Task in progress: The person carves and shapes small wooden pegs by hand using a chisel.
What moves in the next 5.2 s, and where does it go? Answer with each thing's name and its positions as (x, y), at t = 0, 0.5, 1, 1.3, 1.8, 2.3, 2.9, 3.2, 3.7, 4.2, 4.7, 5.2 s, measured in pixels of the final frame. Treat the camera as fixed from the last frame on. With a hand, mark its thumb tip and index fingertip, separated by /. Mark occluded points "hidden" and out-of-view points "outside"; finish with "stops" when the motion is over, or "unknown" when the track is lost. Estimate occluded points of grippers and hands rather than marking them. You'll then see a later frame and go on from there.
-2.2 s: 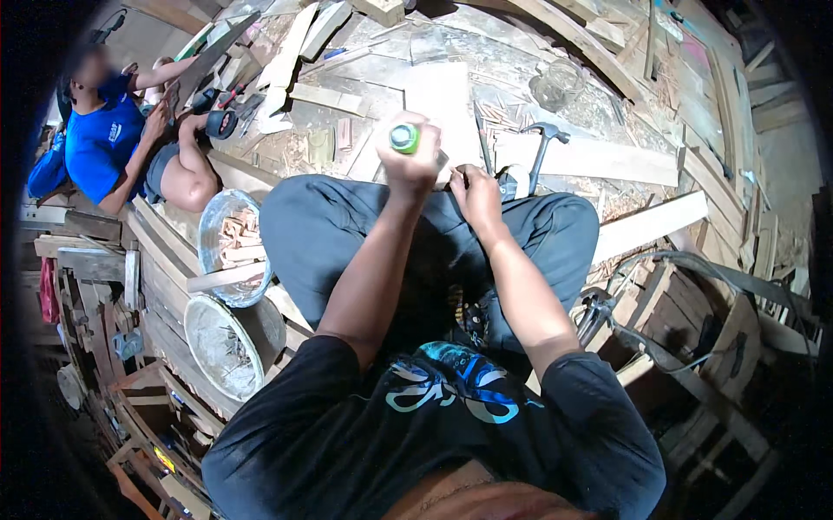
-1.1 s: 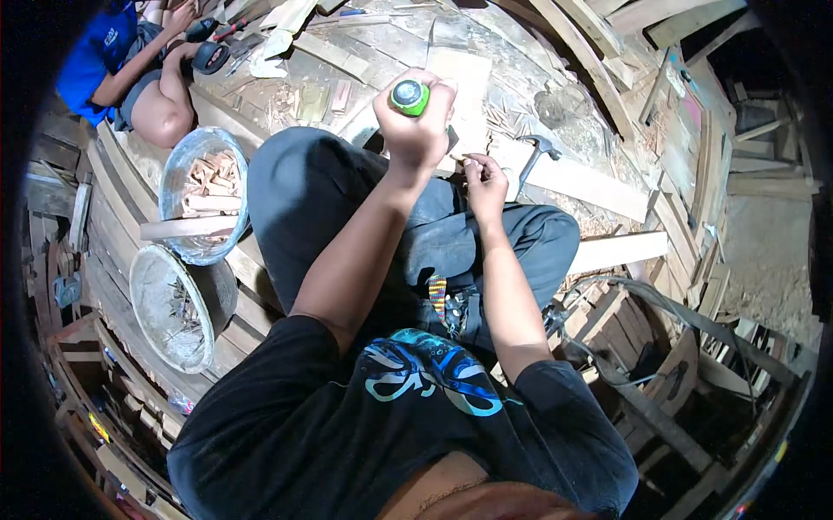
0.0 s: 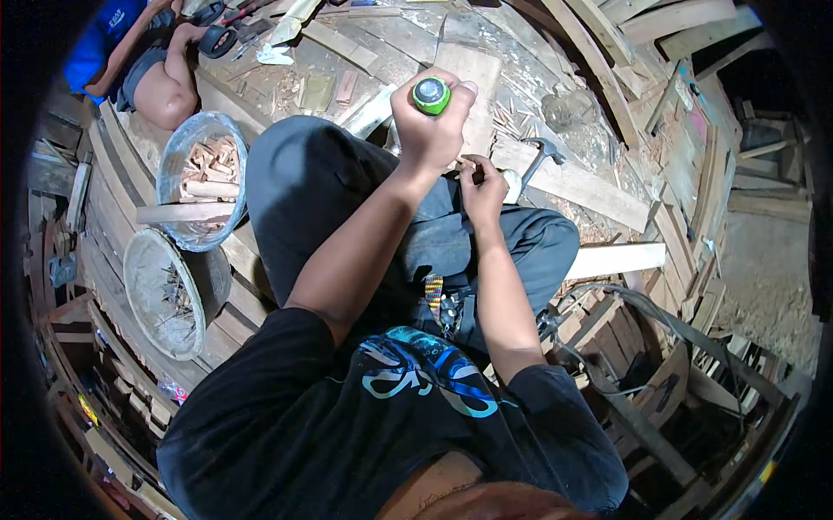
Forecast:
green-handled chisel: (431, 96) (432, 97) (431, 99) (431, 97) (426, 102) (423, 96) (431, 99) (439, 102) (446, 104) (427, 94) (456, 118) (442, 109)
small wooden peg: (463, 161) (464, 162) (465, 163) (464, 161) (513, 212) hidden hidden hidden (710, 517) (466, 157) hidden hidden
left hand: (470, 85)/(461, 94) (470, 84)/(461, 96) (469, 86)/(461, 97) (468, 84)/(460, 95) (465, 86)/(455, 96) (467, 81)/(459, 92) (465, 83)/(456, 96) (473, 86)/(465, 99) (471, 90)/(464, 100) (458, 82)/(453, 91) (484, 105)/(478, 115) (479, 101)/(477, 111)
right hand: (467, 164)/(469, 157) (466, 163)/(469, 156) (466, 164)/(469, 157) (466, 162)/(469, 155) (597, 194)/(593, 178) unknown

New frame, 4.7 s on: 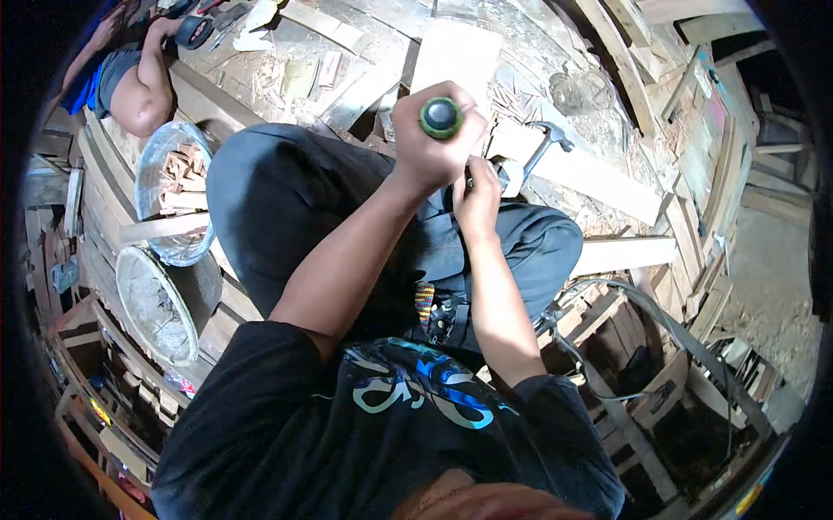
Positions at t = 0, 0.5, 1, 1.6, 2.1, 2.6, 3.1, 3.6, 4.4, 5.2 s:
green-handled chisel: (441, 118) (423, 107) (441, 119) (437, 116) (432, 122) (434, 115) (451, 128) (471, 149) (187, 403) outside
small wooden peg: hidden hidden hidden hidden hidden hidden hidden hidden (504, 185) (655, 275)
left hand: (476, 101)/(469, 114) (470, 97)/(468, 109) (474, 103)/(469, 114) (474, 105)/(467, 115) (479, 111)/(469, 124) (479, 111)/(472, 121) (489, 120)/(479, 127) (503, 141)/(492, 145) (90, 386)/(121, 383) unknown
right hand: (462, 162)/(462, 155) (463, 161)/(463, 153) (463, 161)/(464, 156) (462, 160)/(465, 157) (462, 159)/(464, 155) (461, 159)/(465, 158) (460, 158)/(462, 156) (458, 164)/(463, 157) (510, 202)/(520, 189) (651, 289)/(661, 278)

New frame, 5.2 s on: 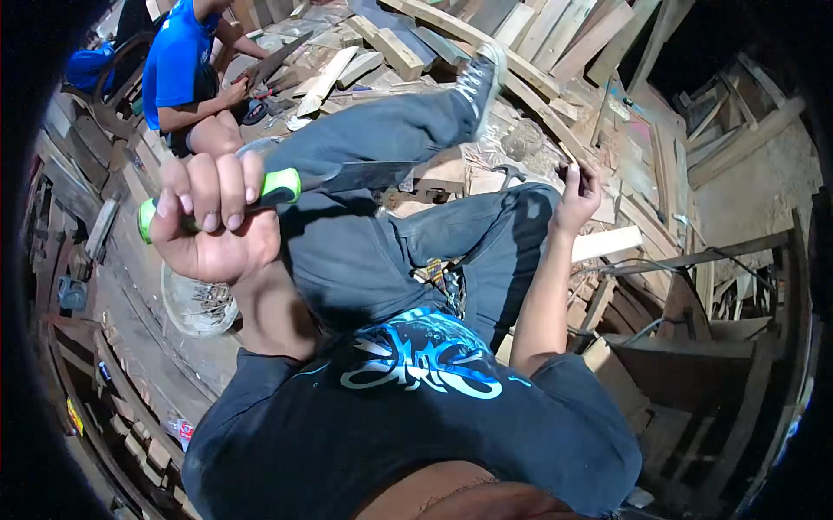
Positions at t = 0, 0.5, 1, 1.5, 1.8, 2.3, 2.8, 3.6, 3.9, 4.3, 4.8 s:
green-handled chisel: (276, 188) (335, 133) (432, 68) (427, 92) (413, 108) (421, 137) (430, 142) (423, 137) (423, 136) (421, 137) (411, 127)
small wooden peg: (569, 155) (499, 128) (469, 163) (456, 180) (453, 178) (451, 180) (451, 180) (450, 179) (451, 180) (452, 180) (458, 174)
left hand: (156, 192)/(181, 208) (202, 100)/(228, 137) (389, 16)/(393, 41) (428, 75)/(419, 94) (427, 91)/(423, 98) (436, 123)/(435, 130) (445, 130)/(442, 135) (444, 125)/(440, 132) (440, 123)/(438, 131) (442, 123)/(441, 131) (429, 113)/(430, 122)
right hand: (572, 162)/(575, 156) (504, 131)/(505, 125) (475, 159)/(473, 157) (458, 179)/(458, 176) (457, 179)/(458, 175) (456, 184)/(455, 179) (455, 185)/(455, 180) (456, 186)/(453, 176) (457, 182)/(459, 181) (458, 182)/(460, 181) (460, 178)/(460, 174)

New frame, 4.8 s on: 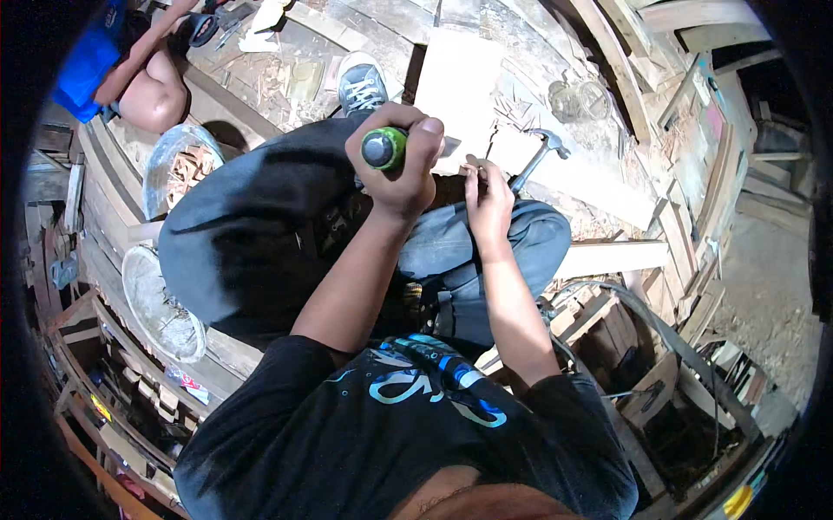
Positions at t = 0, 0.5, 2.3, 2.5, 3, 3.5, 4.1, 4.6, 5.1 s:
green-handled chisel: (387, 148) (440, 164) (431, 154) (464, 170) (417, 146) (411, 163) (418, 161) (431, 160) (445, 184)
left hand: (429, 119)/(429, 130) (470, 140)/(460, 147) (474, 142)/(463, 149) (489, 149)/(477, 154) (455, 125)/(448, 134) (462, 137)/(455, 145) (469, 140)/(458, 147) (464, 141)/(456, 146) (480, 158)/(470, 163)

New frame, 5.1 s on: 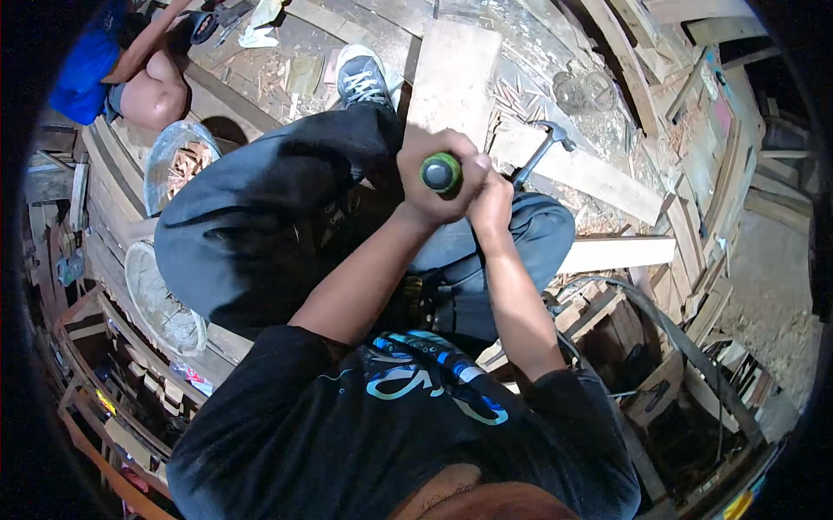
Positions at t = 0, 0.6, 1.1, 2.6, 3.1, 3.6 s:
green-handled chisel: (441, 174) (455, 176) (425, 158) (444, 159) (434, 169) (419, 144)
left hand: (477, 147)/(468, 153) (484, 150)/(474, 155) (472, 134)/(460, 144) (470, 138)/(463, 142) (479, 145)/(467, 152) (462, 134)/(455, 137)

